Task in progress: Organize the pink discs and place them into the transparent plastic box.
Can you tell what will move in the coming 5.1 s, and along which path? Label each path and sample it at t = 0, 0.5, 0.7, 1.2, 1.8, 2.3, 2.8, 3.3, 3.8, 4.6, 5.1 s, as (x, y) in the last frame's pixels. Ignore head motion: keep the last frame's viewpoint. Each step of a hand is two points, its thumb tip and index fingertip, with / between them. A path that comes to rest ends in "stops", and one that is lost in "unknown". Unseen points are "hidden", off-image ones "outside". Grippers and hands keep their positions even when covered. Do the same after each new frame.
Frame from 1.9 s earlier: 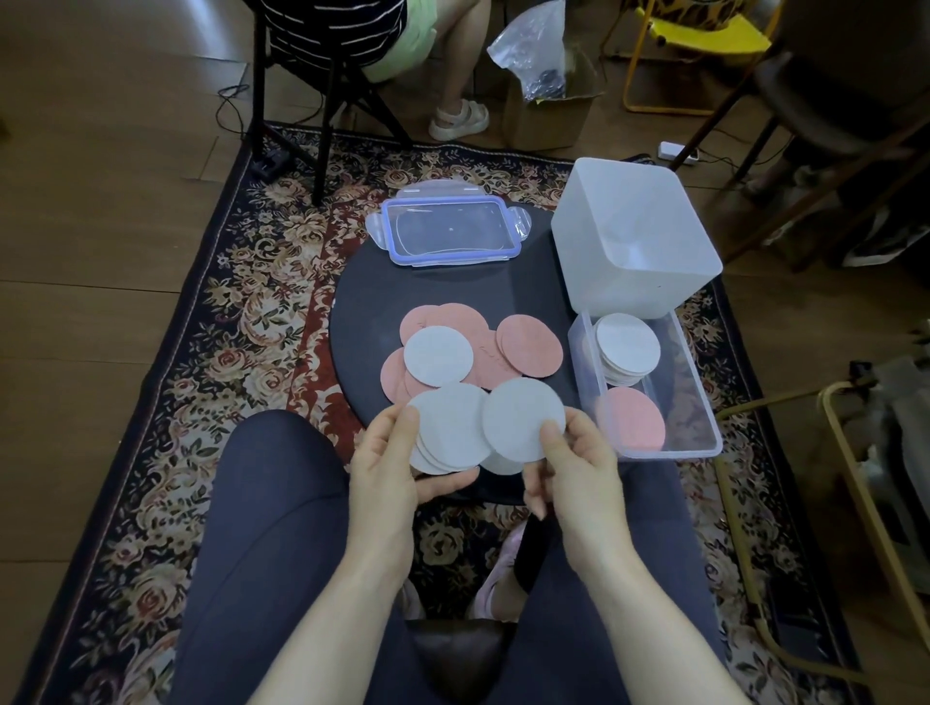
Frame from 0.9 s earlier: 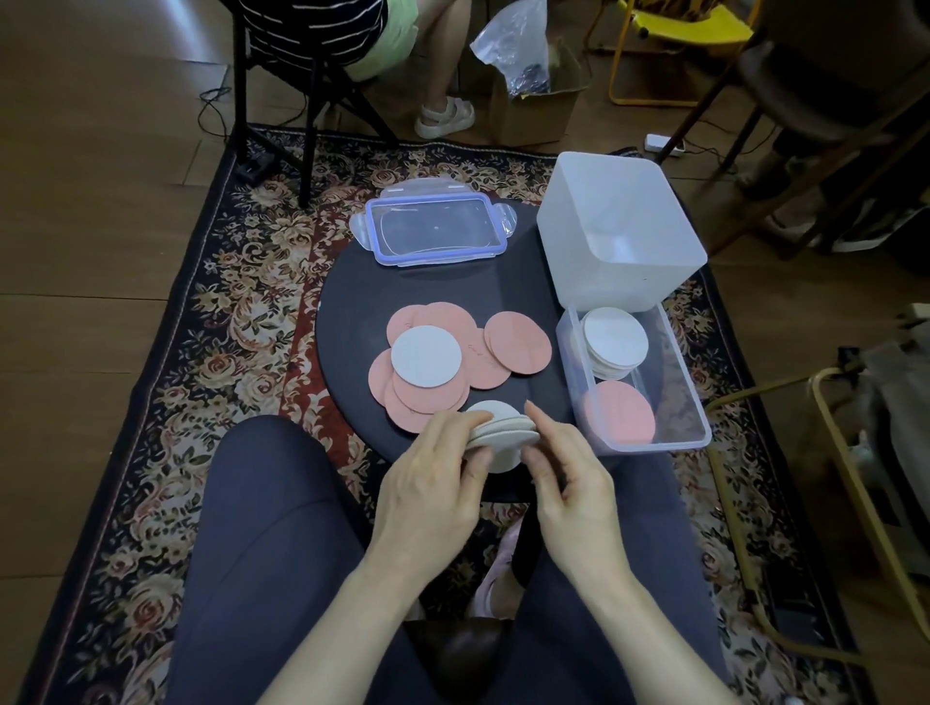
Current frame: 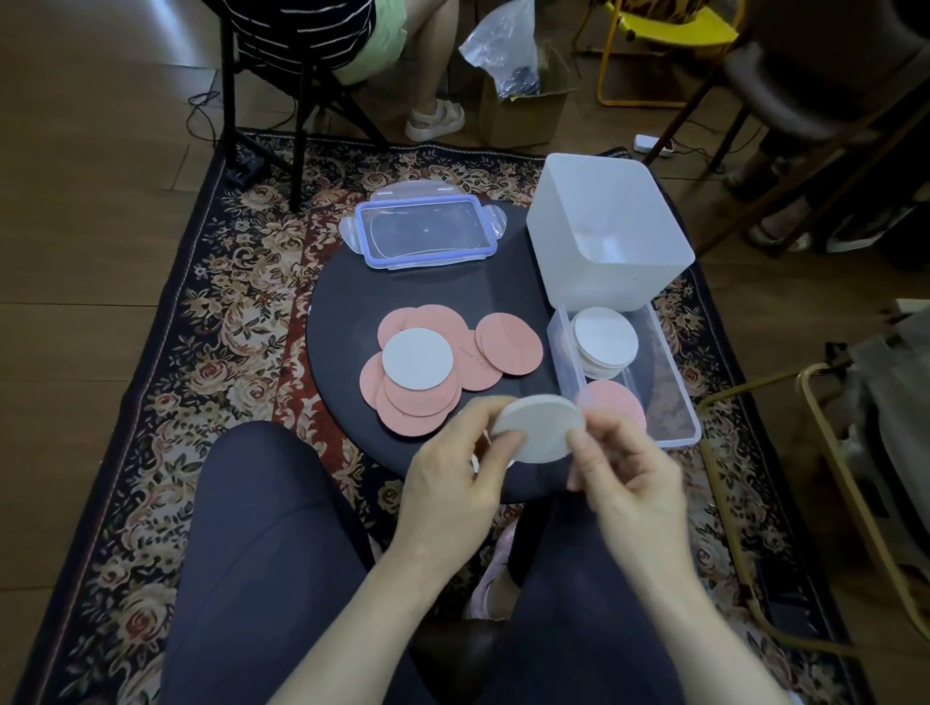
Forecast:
stack of white discs: (538, 427) (615, 339) (607, 331) stops
white disc: (489, 428) (489, 428) (489, 428) (489, 428) (489, 428) (481, 441) (461, 445) (397, 429) (398, 425) (422, 421) (482, 436)
white disc: (417, 358) (417, 358) (417, 358) (417, 358) (417, 358) (417, 358) (417, 358) (417, 357) (436, 353) (464, 412) (487, 433)
left hand: (517, 433)/(525, 410) (570, 483)/(593, 417) (571, 488)/(599, 415) (559, 485)/(597, 417) (483, 431)/(493, 381) (443, 459)/(411, 400) (441, 427)/(430, 403) (390, 422)/(394, 415) (387, 423)/(393, 406) (419, 399)/(434, 392) (465, 433)/(469, 434)
right hand: (570, 432)/(563, 424) (634, 343)/(622, 350) (641, 360)/(627, 358) (630, 365)/(654, 365) (563, 407)/(549, 386) (466, 451)/(506, 414) (501, 432)/(496, 419) (432, 357)/(446, 341) (457, 352)/(467, 344) (498, 432)/(487, 430) (516, 445)/(496, 405)

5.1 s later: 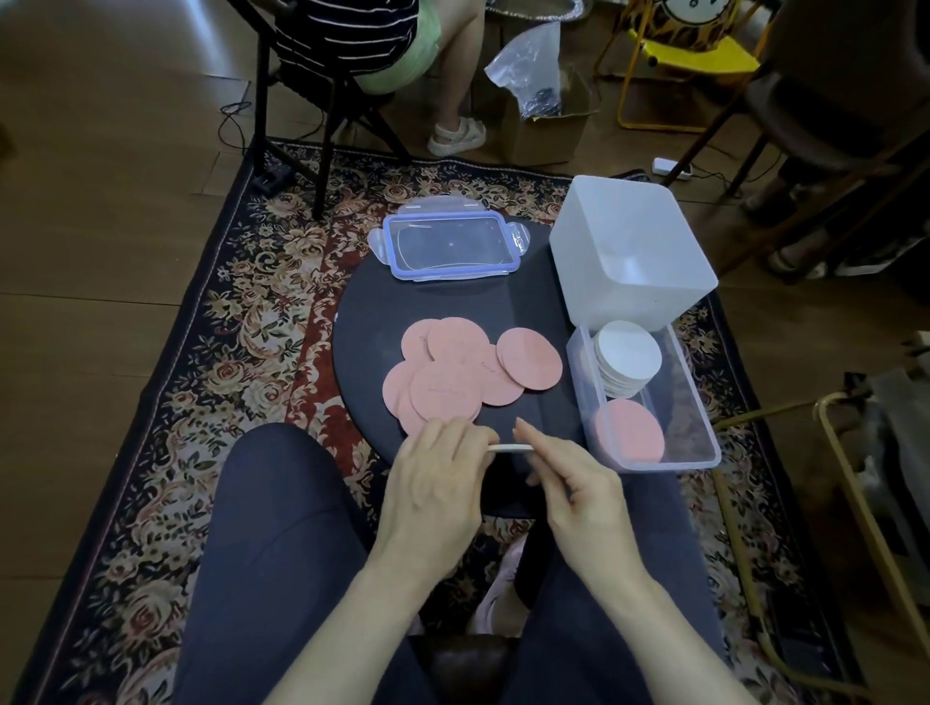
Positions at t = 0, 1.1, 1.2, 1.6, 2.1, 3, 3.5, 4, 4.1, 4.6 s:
white disc: (507, 446) (633, 349) stops
pink disc: (445, 392) (445, 392) (445, 392) (445, 392) (447, 391) (419, 435) (384, 423) (403, 426) (408, 431) (393, 441)
pink disc: (427, 413) (427, 413) (427, 413) (427, 413) (427, 413) (458, 412) (458, 408) (490, 425) (471, 429) (411, 419)
left hand: (487, 445)/(489, 447) (579, 509)/(620, 453) (570, 508)/(620, 452) (557, 482)/(587, 424) (444, 443)/(390, 400) (411, 418)/(415, 430) (377, 422)/(371, 398) (376, 410)/(400, 403) (388, 408)/(412, 409) (389, 424)/(388, 408)
right hand: (535, 460)/(517, 419) (662, 386)/(660, 388) (660, 384)/(658, 383) (659, 376)/(659, 367) (446, 398)/(477, 366) (492, 408)/(490, 407) (439, 431)/(471, 370) (517, 426)/(507, 425) (496, 432)/(495, 430) (446, 421)/(471, 367)

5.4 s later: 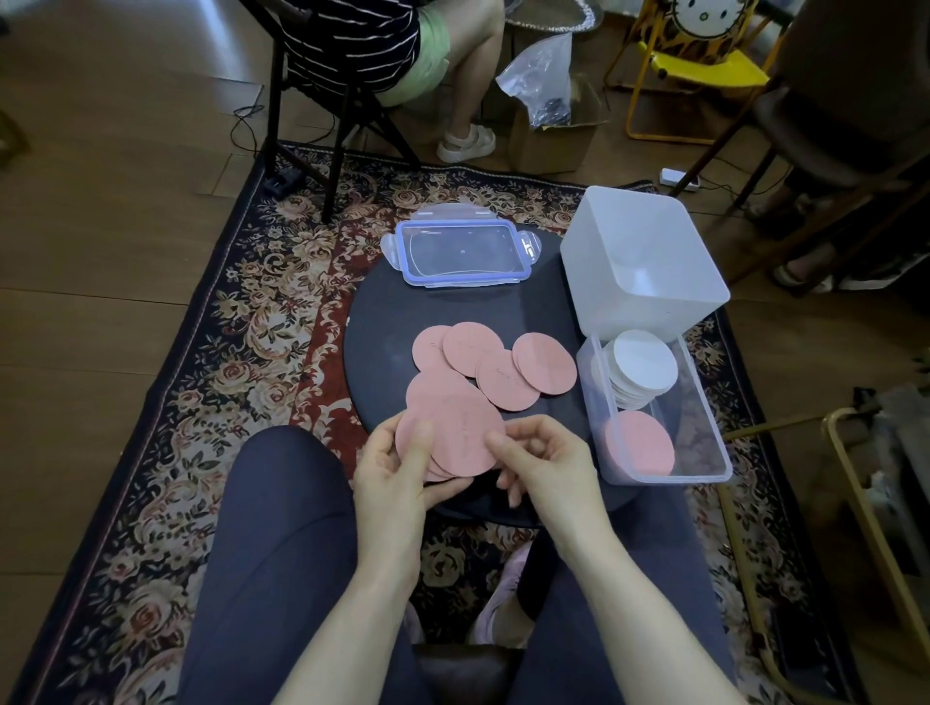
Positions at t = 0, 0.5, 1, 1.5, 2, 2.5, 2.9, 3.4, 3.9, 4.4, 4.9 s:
pink disc: (430, 448) (354, 435) (363, 433) (435, 440) (522, 452) (514, 452) (516, 451) (540, 460) (661, 439) hidden hidden
pink disc: (434, 439) (366, 430) (373, 429) (441, 434) (522, 453) (514, 454) (516, 452) (539, 461) (661, 437) hidden hidden
pink disc: (465, 435) (386, 427) (393, 426) (459, 449) (523, 454) (515, 455) (516, 455) (540, 463) (659, 437) hidden hidden
pink disc: hidden (460, 412) (465, 417) (493, 431) (524, 457) (514, 458) (516, 458) (539, 466) (658, 436) (641, 440) (639, 440)
left hand: (425, 423)/(430, 411) (370, 430)/(347, 400) (378, 429)/(357, 398) (446, 427)/(442, 404) (493, 455)/(489, 442) (492, 457)/(497, 430) (481, 455)/(482, 408) (495, 462)/(520, 445) (616, 499)/(628, 447) (592, 486)/(624, 446) (589, 491)/(622, 443)
right hand: (490, 436)/(496, 440) (442, 430)/(475, 384) (457, 429)/(481, 391) (504, 438)/(515, 420) (542, 463)/(538, 449) (543, 465)/(537, 453) (546, 476)/(541, 440) (563, 471)/(568, 460) (676, 427)/(689, 420) (649, 419)/(641, 402) (644, 421)/(639, 409)

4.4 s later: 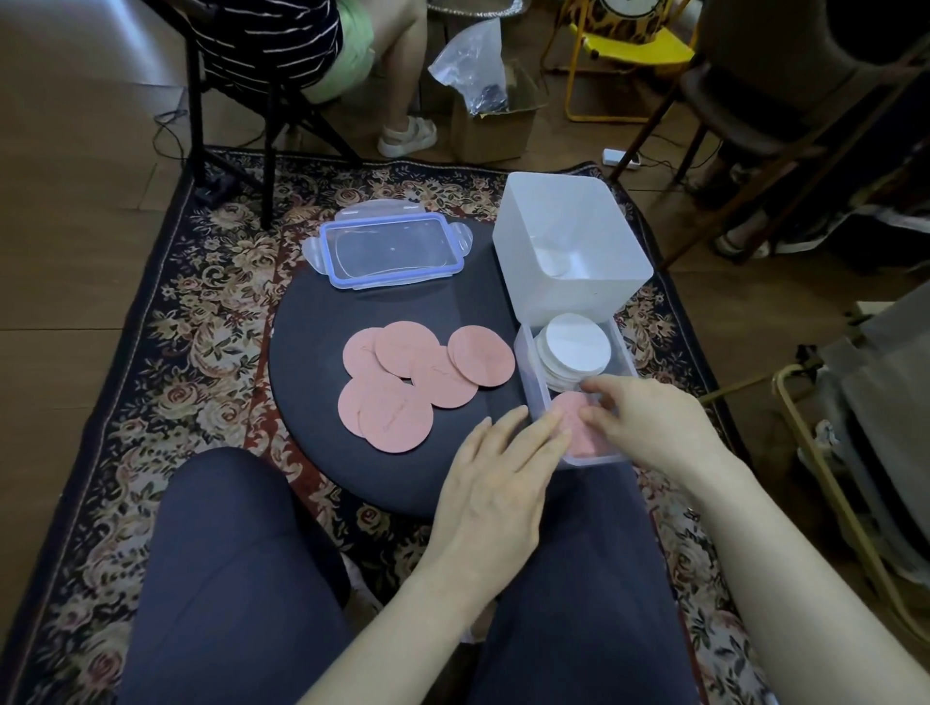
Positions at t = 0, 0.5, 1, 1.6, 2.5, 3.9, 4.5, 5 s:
pink disc: (397, 417) (397, 417) (397, 417) (397, 417) (399, 430) (364, 421) (392, 444) (358, 436)
pink disc: (481, 356) (481, 356) (481, 356) (481, 356) (479, 354) (429, 425) (446, 434) (396, 416)
pink disc: hidden hidden hidden hidden hidden (476, 405) (476, 412) (454, 437)
left hand: (531, 475)/(558, 431) (527, 479)/(556, 428) (527, 481)/(554, 427) (394, 446)/(342, 398) (391, 418)/(397, 411) (354, 419)/(359, 399) (389, 424)/(399, 414) (362, 423)/(359, 408)
right hand: (583, 401)/(577, 385) (579, 403)/(576, 391) (574, 410)/(571, 384) (421, 423)/(422, 391) (434, 394)/(454, 360) (405, 476)/(439, 411) (443, 434)/(461, 474) (441, 472)/(445, 463)

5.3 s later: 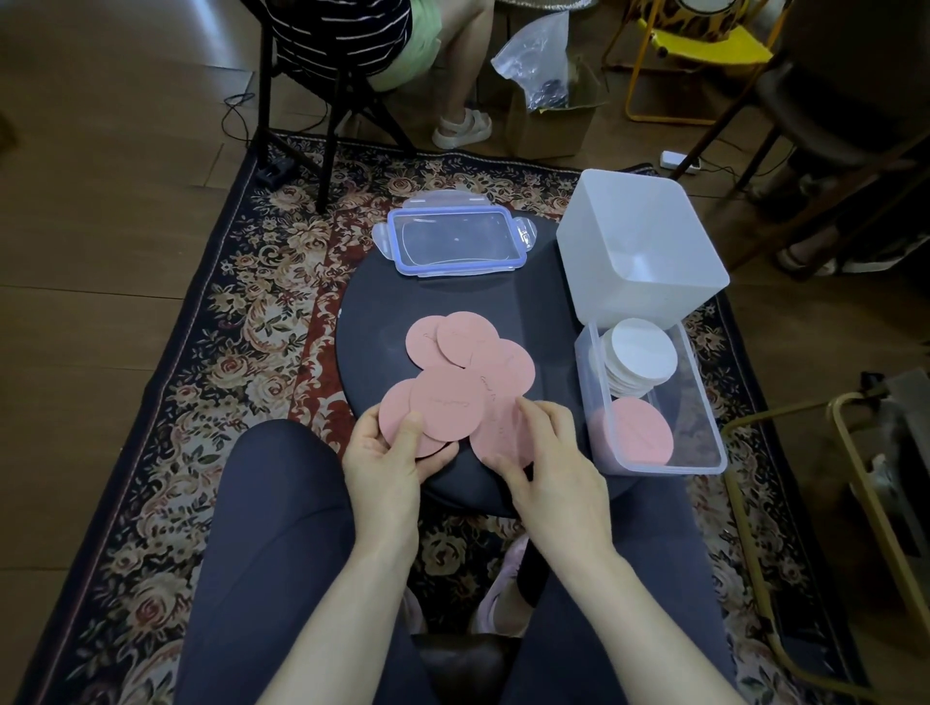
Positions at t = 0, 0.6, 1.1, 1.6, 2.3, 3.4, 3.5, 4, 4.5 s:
pink disc: (414, 419) (426, 426) (465, 438) (421, 429) (425, 425) (496, 430) (497, 430) (503, 441) (615, 422)
pink disc: (448, 403) (456, 412) (469, 431) (427, 428) (435, 417) (496, 433) (498, 433) (504, 443) (616, 422)
pink disc: (503, 433) (506, 432) (482, 432) (435, 432) (450, 455) (496, 436) (497, 436) (503, 446) (615, 420)
pink disc: (497, 372) (497, 372) (497, 372) (494, 389) (503, 421) (496, 439) (498, 439) (504, 449) (617, 420)
left hand: (414, 414)/(414, 395) (425, 420)/(428, 403) (473, 418)/(472, 406) (423, 427)/(422, 396) (436, 433)/(428, 393) (479, 446)/(479, 416) (477, 444)/(479, 409) (472, 452)/(482, 439) (547, 457)/(551, 399)
right hand: (491, 450)/(514, 396) (528, 432)/(533, 442) (502, 433)/(502, 429) (482, 398)/(512, 371) (535, 416)/(526, 416) (521, 449)/(518, 412) (527, 454)/(525, 409) (530, 464)/(522, 421) (647, 433)/(651, 417)

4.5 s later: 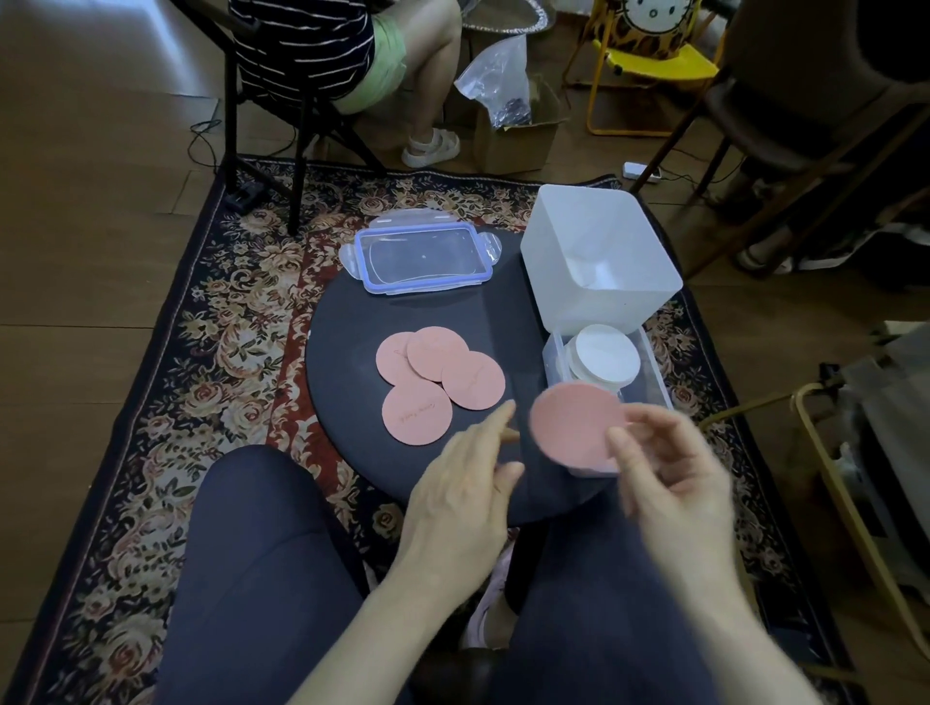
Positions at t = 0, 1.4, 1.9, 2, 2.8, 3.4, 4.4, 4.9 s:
pink disc: (578, 424) hidden (605, 434) stops
pink disc: (417, 411) (417, 411) (413, 417) (418, 419) (399, 393) (397, 394) (364, 394) (365, 395)
pink disc: (474, 379) (474, 379) (474, 379) (474, 379) (465, 381) (458, 384) (383, 373) (384, 375)
pink disc: (437, 353) (437, 353) (437, 353) (437, 353) (437, 353) (437, 353) (461, 406) (469, 413)
left hand: (516, 465)/(518, 408) (415, 431)/(374, 399) (421, 427)/(388, 409) (414, 420)/(400, 412) (391, 400)/(385, 346) (390, 390)/(394, 366) (371, 395)/(354, 355) (373, 395)/(354, 354)
right hand: (609, 435)/(612, 419) (547, 428)/(542, 408) (444, 456)/(437, 432) (446, 461)/(436, 434) (460, 393)/(484, 345) (473, 387)/(483, 409) (467, 422)/(475, 418) (455, 422)/(492, 391)

